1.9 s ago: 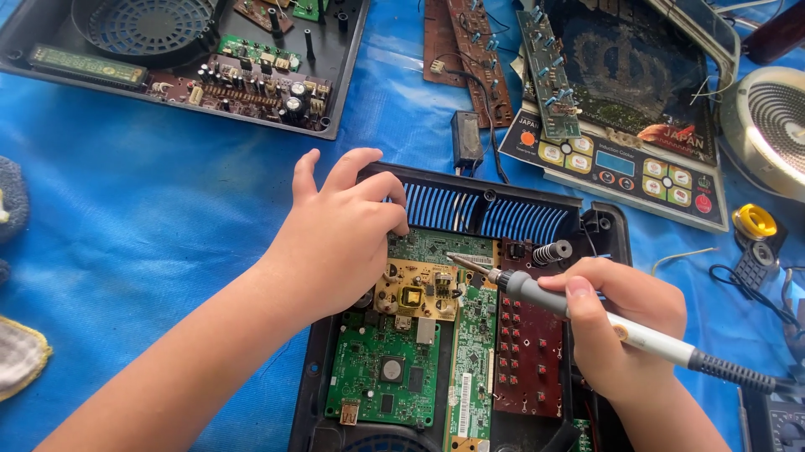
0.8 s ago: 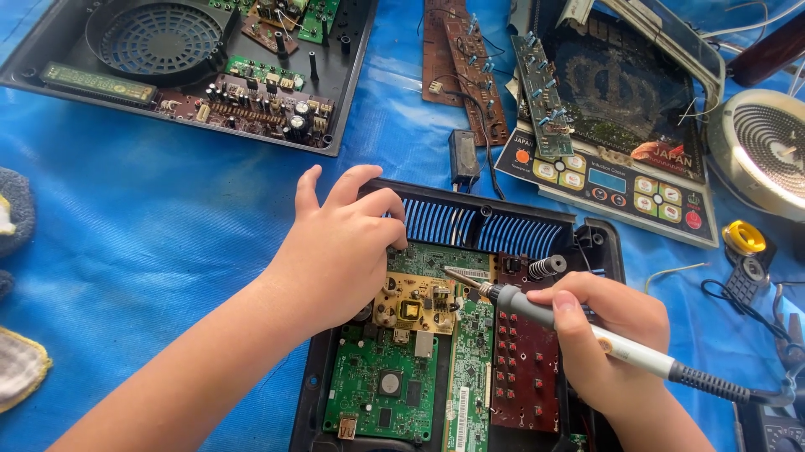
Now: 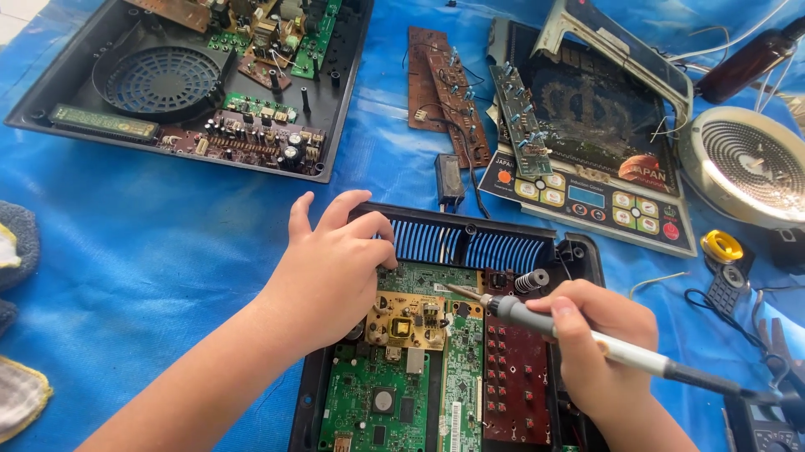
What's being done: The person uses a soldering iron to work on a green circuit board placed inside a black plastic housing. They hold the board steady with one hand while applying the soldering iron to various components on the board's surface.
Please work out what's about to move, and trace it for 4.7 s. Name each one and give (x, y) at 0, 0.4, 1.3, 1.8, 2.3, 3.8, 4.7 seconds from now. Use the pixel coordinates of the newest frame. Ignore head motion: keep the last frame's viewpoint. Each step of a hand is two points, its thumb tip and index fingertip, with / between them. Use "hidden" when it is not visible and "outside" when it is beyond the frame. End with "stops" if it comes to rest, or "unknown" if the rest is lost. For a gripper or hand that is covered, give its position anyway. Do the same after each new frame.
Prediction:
white and grey soldering iron: (596, 343) (588, 340) (631, 333) (625, 332) (624, 334) (619, 334) (614, 334)
left hand: (361, 268)/(388, 276) (385, 272)/(385, 278) (394, 285)/(385, 275) stops
right hand: (559, 304)/(528, 318) (552, 301)/(522, 318) (599, 288)/(559, 308) (595, 289)/(555, 307) (592, 289)/(553, 308) (588, 290)/(553, 309) (580, 290)/(548, 307)

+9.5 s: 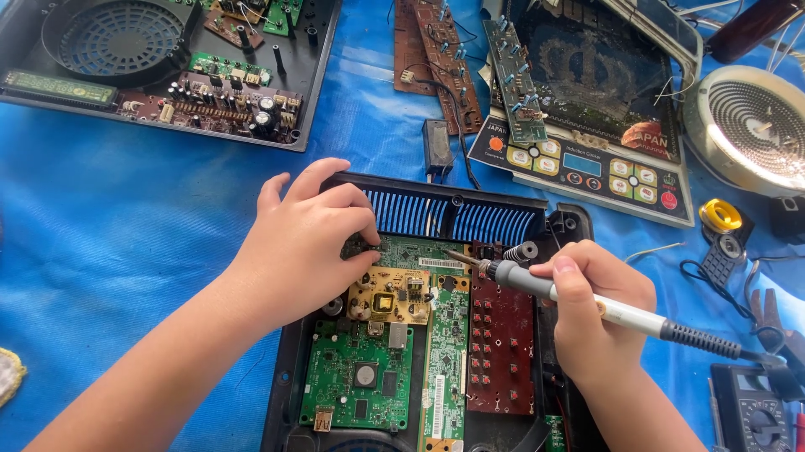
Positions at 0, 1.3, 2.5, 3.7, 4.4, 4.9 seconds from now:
white and grey soldering iron: (602, 306) (602, 307) (646, 295) (725, 393) (750, 402) (742, 402)
left hand: (373, 257)/(367, 255) (373, 257)/(367, 257) (376, 251)/(371, 255) outside outside outside
right hand: (567, 262)/(538, 283) (567, 264)/(538, 283) (627, 256)/(580, 274) (744, 381)/(672, 397) (793, 384)/(705, 394) (781, 386)/(691, 396)

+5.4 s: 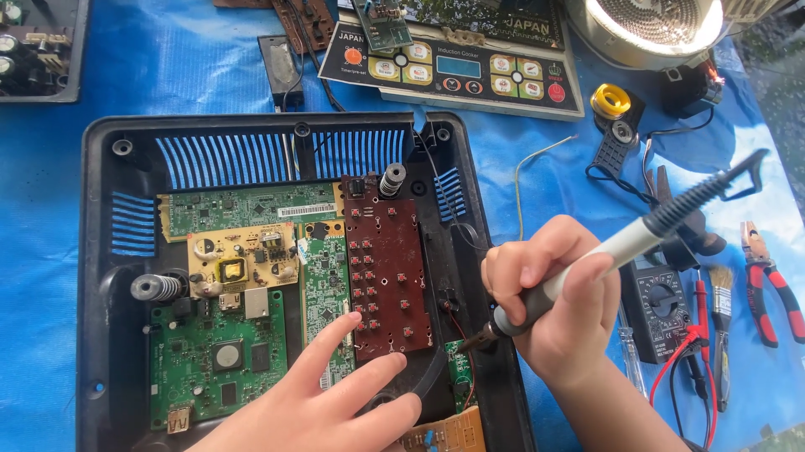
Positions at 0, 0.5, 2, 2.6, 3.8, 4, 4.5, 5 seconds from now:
white and grey soldering iron: (576, 276) (578, 277) (594, 293) (596, 302) (601, 314) (602, 316) (602, 314) (592, 307)
left hand: (375, 408)/(369, 432) (383, 411)/(373, 434) (378, 412)/(376, 429) (375, 412)/(373, 429) (395, 426)/(374, 443) (385, 420)/(375, 440) (393, 423)/(374, 441) (397, 428)/(374, 444)
right hand: (600, 261)/(530, 280) (598, 265)/(531, 280) (619, 282)/(544, 285) (616, 301)/(542, 293) (619, 318)/(545, 306) (617, 321)/(544, 305) (620, 319)/(544, 307) (611, 314)/(536, 301)

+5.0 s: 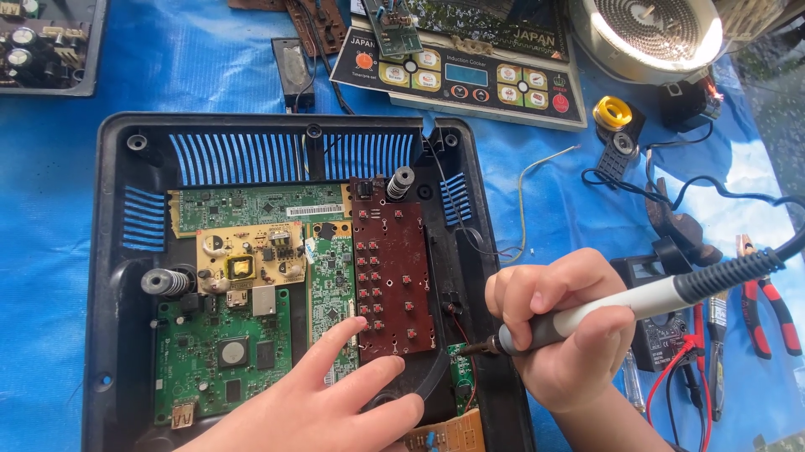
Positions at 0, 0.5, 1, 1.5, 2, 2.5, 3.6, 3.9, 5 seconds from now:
white and grey soldering iron: (601, 311) (595, 311) (595, 313) (589, 320) (597, 310) (595, 312) (600, 326) stops
right hand: (621, 318)/(544, 306) (622, 319)/(550, 308) (618, 326)/(548, 309) (610, 331)/(540, 314) (618, 317)/(548, 306) (613, 319)/(547, 309) (619, 337)/(553, 318) (622, 338)/(555, 319) (625, 336)/(557, 313)

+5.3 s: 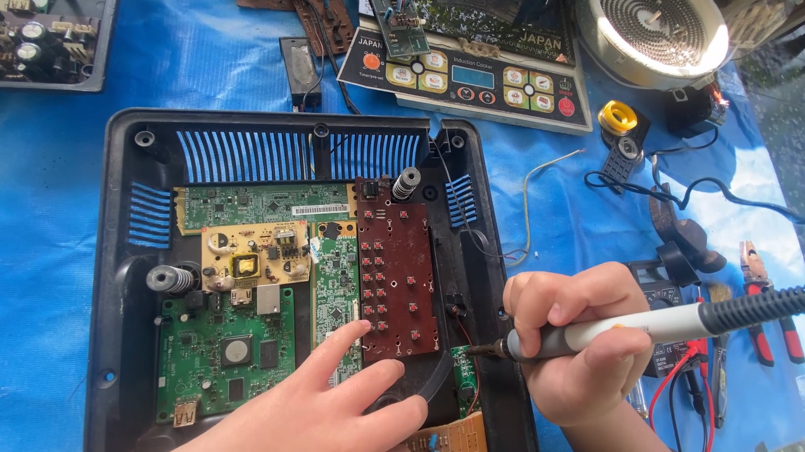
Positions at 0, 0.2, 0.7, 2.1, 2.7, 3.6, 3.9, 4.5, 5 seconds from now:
white and grey soldering iron: (613, 330) (612, 330) (611, 330) (606, 330) (591, 323) (595, 317) (601, 321) (599, 326) (592, 328)
right hand: (637, 339)/(564, 315) (635, 337)/(561, 316) (632, 337)/(559, 316) (620, 330)/(555, 319) (597, 322)/(539, 317) (610, 318)/(543, 309) (621, 327)/(549, 311) (616, 333)/(545, 318) (605, 332)/(538, 320)

